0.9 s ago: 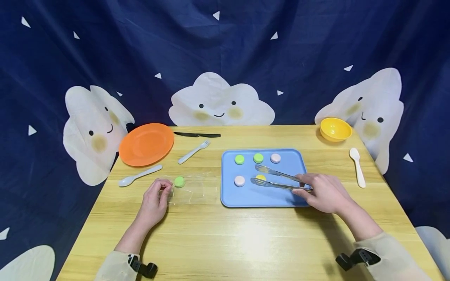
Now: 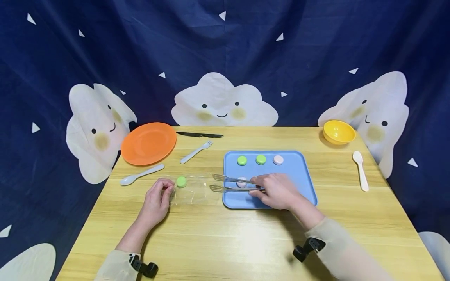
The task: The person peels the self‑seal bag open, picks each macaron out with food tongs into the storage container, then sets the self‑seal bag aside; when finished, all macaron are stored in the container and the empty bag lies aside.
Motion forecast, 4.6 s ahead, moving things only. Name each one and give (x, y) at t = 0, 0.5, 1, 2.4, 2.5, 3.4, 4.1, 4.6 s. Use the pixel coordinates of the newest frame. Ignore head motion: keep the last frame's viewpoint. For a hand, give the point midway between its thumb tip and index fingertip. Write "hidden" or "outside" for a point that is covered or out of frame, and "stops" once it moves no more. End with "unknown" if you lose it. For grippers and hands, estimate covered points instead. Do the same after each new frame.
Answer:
metal food tongs: (239, 185) (216, 186) (205, 185) (221, 191) (221, 192) (231, 192) (285, 182) (310, 182)
green macaron: (181, 182) (181, 182) (181, 182) (196, 189) (196, 190) (206, 191) (255, 174) (280, 173)
right hand: (248, 188) (225, 191) (215, 192) (234, 199) (234, 200) (244, 195) (296, 188) (323, 192)

